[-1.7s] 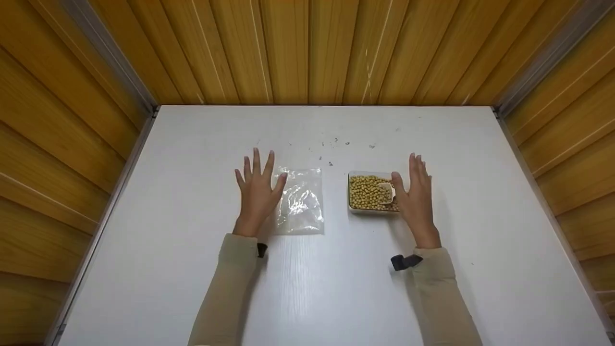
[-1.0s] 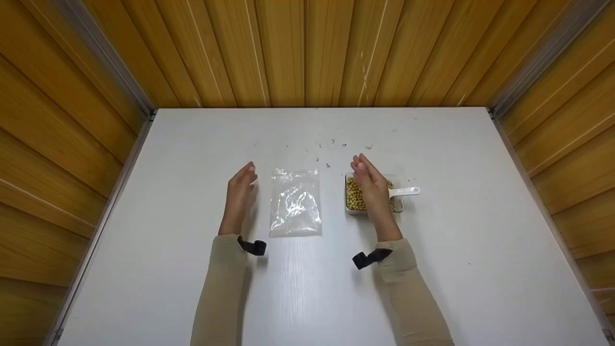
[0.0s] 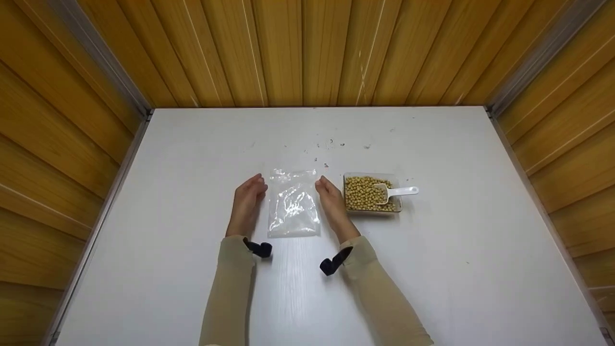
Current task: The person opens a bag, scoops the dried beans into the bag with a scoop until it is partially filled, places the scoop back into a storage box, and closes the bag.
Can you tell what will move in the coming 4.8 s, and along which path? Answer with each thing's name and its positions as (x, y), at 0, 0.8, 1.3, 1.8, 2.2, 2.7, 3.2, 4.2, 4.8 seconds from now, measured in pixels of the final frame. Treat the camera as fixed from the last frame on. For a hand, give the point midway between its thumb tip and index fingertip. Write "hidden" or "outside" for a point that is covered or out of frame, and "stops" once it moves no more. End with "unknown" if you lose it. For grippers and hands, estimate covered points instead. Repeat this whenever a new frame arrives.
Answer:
left hand: (268, 183) (269, 185) (268, 182) (274, 180) (276, 176) (283, 173) (295, 174) (307, 177) (308, 178)
right hand: (325, 182) (320, 189) (317, 190) (316, 190) (317, 191) (319, 198) (319, 208) (322, 197) (323, 200)

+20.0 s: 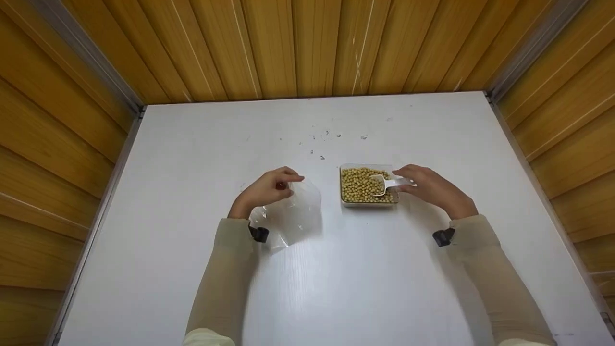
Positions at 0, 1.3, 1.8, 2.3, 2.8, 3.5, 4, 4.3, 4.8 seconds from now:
right hand: (402, 185) (393, 194) (393, 196) (392, 193) stops

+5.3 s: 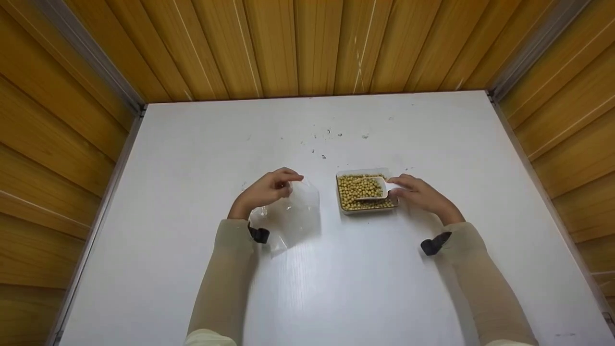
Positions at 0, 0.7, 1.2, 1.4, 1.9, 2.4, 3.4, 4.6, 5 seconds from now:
white plastic scoop: (378, 187) (376, 187) (377, 185) (377, 183) (375, 181) (368, 180) (346, 181) (333, 183) (334, 183)
right hand: (395, 190) (395, 190) (396, 189) (396, 186) (395, 182) (387, 181) (364, 179) (353, 179) (353, 179)

